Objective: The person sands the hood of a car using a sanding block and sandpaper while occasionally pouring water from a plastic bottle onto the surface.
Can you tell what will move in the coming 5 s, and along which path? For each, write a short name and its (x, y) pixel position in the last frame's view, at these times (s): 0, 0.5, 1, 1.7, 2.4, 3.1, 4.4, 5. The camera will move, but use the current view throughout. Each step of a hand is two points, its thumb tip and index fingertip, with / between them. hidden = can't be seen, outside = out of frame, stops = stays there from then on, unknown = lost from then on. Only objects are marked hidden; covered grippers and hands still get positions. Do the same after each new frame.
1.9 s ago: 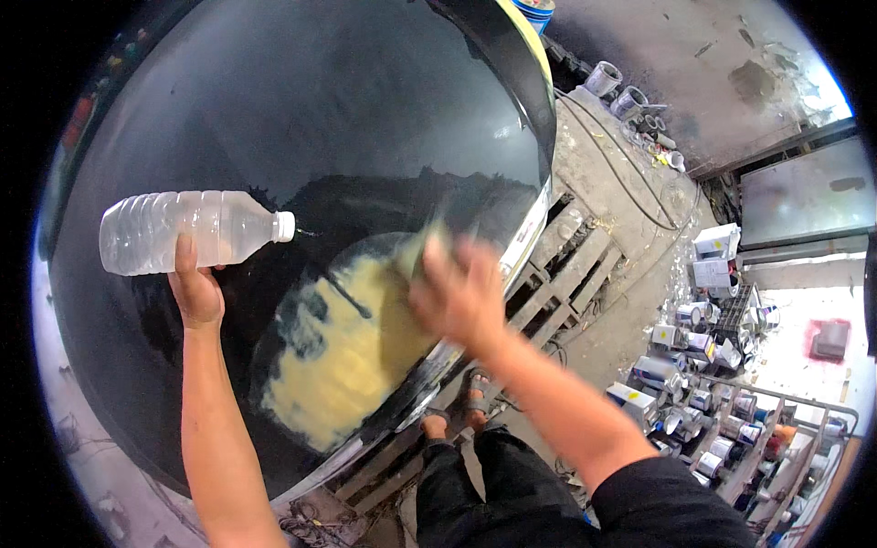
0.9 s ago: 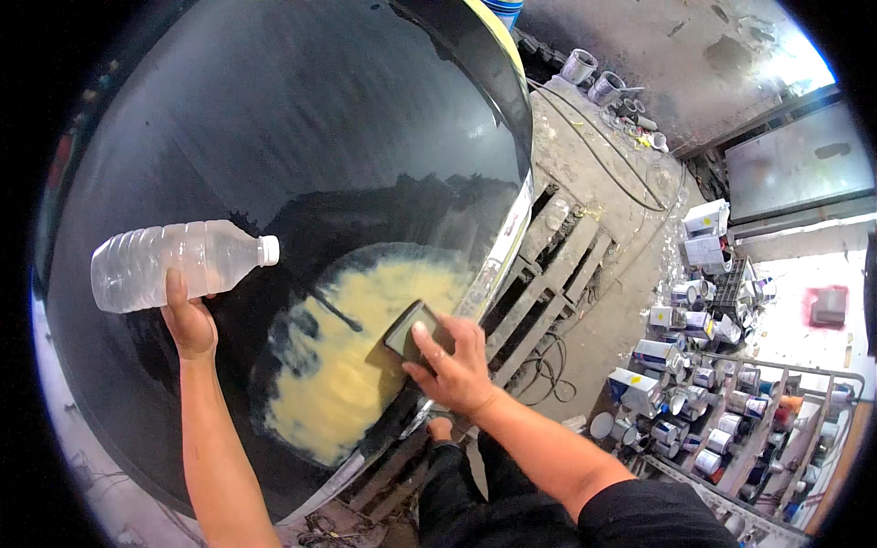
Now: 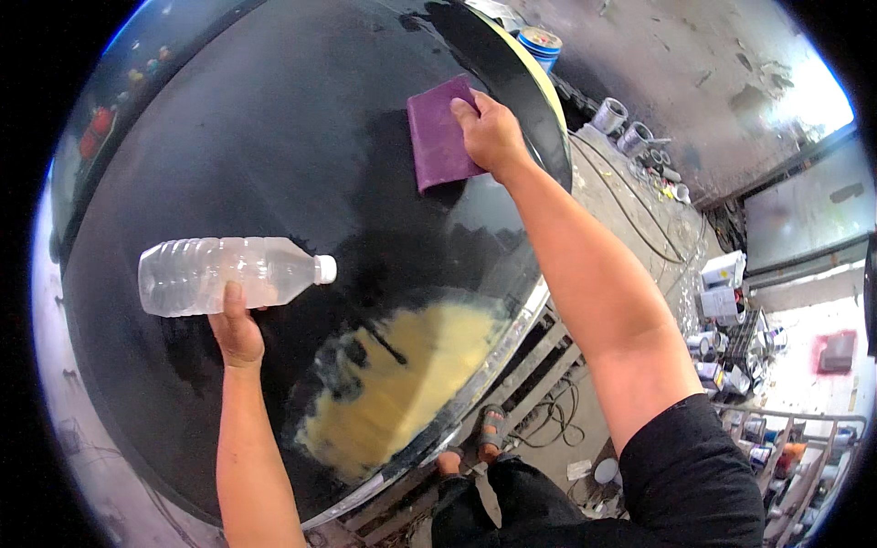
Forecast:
purple sandpaper sheet: (445, 133) (428, 133) (496, 245) (422, 339) (453, 383) (411, 334) (412, 354) (438, 342)
left hand: (228, 285)/(233, 261) (233, 288)/(235, 263) (221, 274)/(235, 260) (230, 267)/(244, 251) (225, 281)/(234, 255) stops
right hand: (454, 100)/(459, 96) (447, 101)/(442, 112) (517, 237)/(522, 225) (398, 365)/(374, 324) (406, 413)/(419, 361) (348, 360)/(369, 296) (362, 388)/(366, 327) (386, 366)/(399, 305)

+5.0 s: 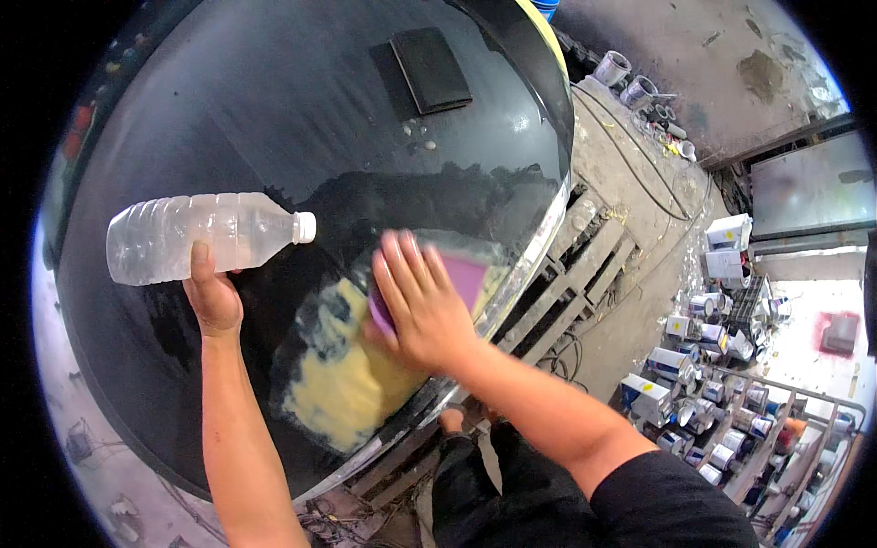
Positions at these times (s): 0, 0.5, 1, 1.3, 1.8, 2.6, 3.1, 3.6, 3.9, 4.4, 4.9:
purple sandpaper sheet: (426, 293) (462, 232) (486, 253) (507, 247) (511, 251) (464, 270) (409, 291) (431, 320) (383, 272) (393, 330) (351, 372)
right hand: (372, 322)/(382, 255) (398, 241)/(429, 181) (432, 253)/(467, 205) (453, 248)/(497, 202) (452, 248)/(506, 212) (415, 272)/(452, 220) (357, 314)/(367, 249) (390, 350)/(389, 290) (324, 307)/(331, 241) (356, 359)/(344, 307) (316, 400)/(300, 354)

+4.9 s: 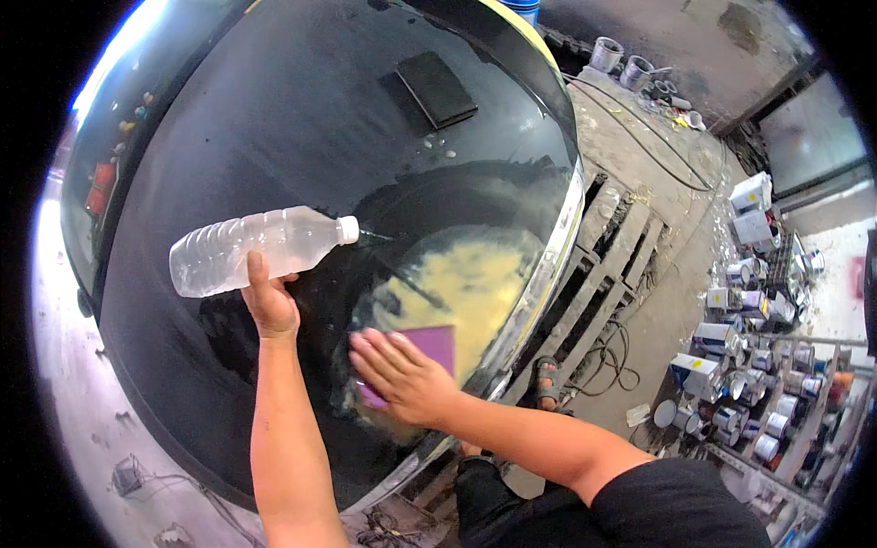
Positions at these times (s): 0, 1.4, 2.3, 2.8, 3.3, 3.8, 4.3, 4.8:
clear plastic water bottle: (258, 249) (218, 281) (221, 282) (219, 283) (224, 282) (226, 280) (225, 285) (217, 286)
purple sandpaper sheet: (408, 364) (391, 414) (433, 401) (457, 378) (478, 344) (481, 311) (501, 279) (529, 253)
left hand: (248, 252)/(261, 232) (207, 290)/(221, 257) (211, 292)/(235, 278) (214, 293)/(229, 273) (216, 293)/(230, 272) (220, 295)/(226, 263) (213, 294)/(227, 269) (206, 295)/(218, 264)
right hand: (376, 396)/(358, 351) (346, 428)/(358, 387) (377, 408)/(413, 368) (404, 374)/(449, 335) (426, 332)/(475, 294) (426, 312)/(461, 265) (451, 280)/(484, 231) (474, 245)/(520, 201)

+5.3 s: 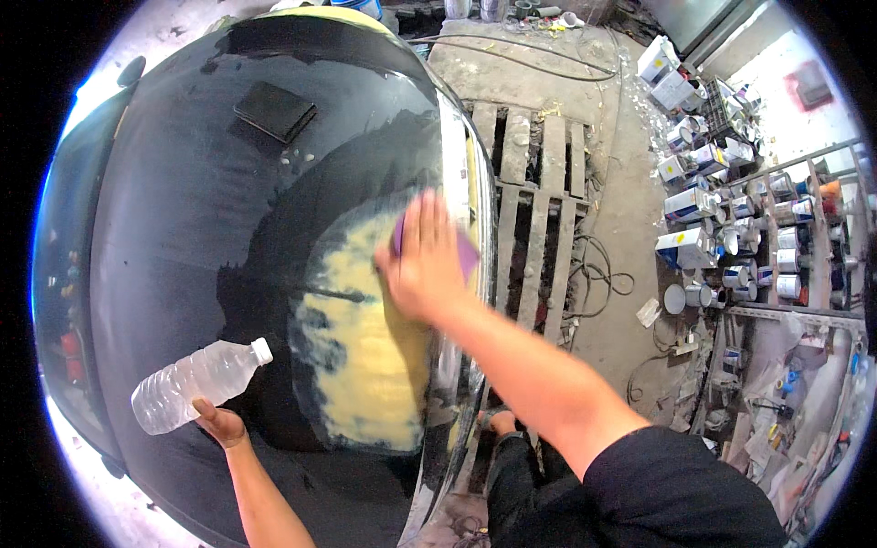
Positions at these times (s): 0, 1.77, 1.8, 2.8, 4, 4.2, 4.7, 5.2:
purple sandpaper sheet: (436, 247) (344, 276) (346, 306) (410, 306) (305, 372) (364, 379) (318, 319) (314, 359)
right hand: (379, 252)/(417, 201) (312, 313)/(308, 253) (310, 349)/(298, 291) (386, 353)/(364, 296) (278, 407)/(265, 358) (332, 404)/(326, 355) (267, 336)/(276, 279) (273, 382)/(273, 329)

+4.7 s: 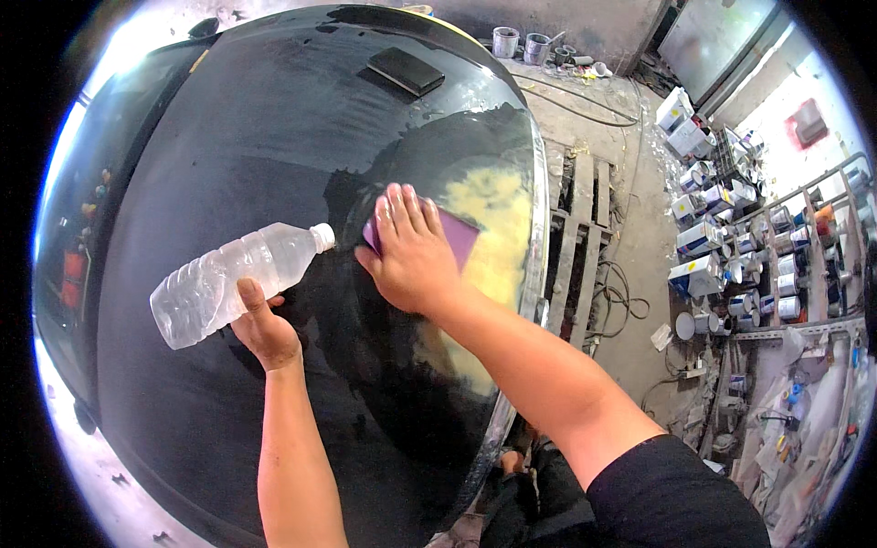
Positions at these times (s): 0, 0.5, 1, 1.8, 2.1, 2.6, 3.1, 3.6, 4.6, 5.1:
purple sandpaper sheet: (421, 241) (401, 285) (408, 327) (409, 368) (423, 257) (421, 298) (477, 307) (500, 284) (435, 393) (448, 408)
left hand: (238, 280)/(250, 266) (235, 289)/(243, 274) (234, 292)/(241, 275) (226, 294)/(234, 279) (241, 277)/(252, 267) (237, 278)/(252, 271) (238, 277)/(256, 275) (237, 267)/(254, 266) stops
right hand: (360, 249)/(386, 197) (345, 307)/(365, 248) (362, 372)/(360, 311) (373, 412)/(363, 355) (368, 276)/(387, 221) (368, 322)/(385, 264) (426, 321)/(452, 267) (449, 284)/(487, 239) (387, 425)/(395, 368) (404, 430)/(412, 378)

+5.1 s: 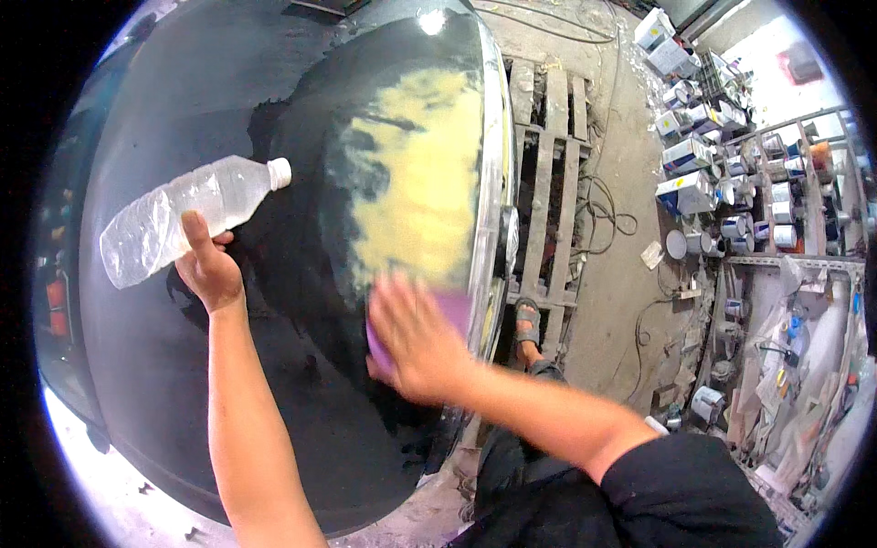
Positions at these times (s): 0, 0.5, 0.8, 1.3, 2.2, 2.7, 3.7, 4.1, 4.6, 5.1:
clear plastic water bottle: (190, 219) (191, 224) (197, 214) (188, 229) (196, 222) (188, 253) (187, 271) (186, 268) (195, 233) (192, 218)
purple sandpaper sheet: (418, 327) (393, 263) (417, 155) (347, 178) (445, 123) (465, 127) (479, 143) (464, 106) (463, 294) (443, 340)
left hand: (185, 212)/(206, 210) (185, 220)/(212, 220) (192, 211)/(219, 208) (181, 228)/(212, 213) (193, 220)/(217, 212) (179, 256)/(199, 246) (175, 280)/(187, 268) (176, 275)/(187, 263) (188, 228)/(211, 227) (187, 211)/(206, 211)
right hand: (373, 357)/(376, 298) (341, 303)/(347, 234) (353, 171)/(383, 113) (295, 208)/(304, 149) (386, 133)/(417, 88) (413, 137)/(438, 93) (430, 173)/(459, 116) (445, 50)/(477, 58) (428, 271)/(468, 250) (401, 337)/(452, 304)

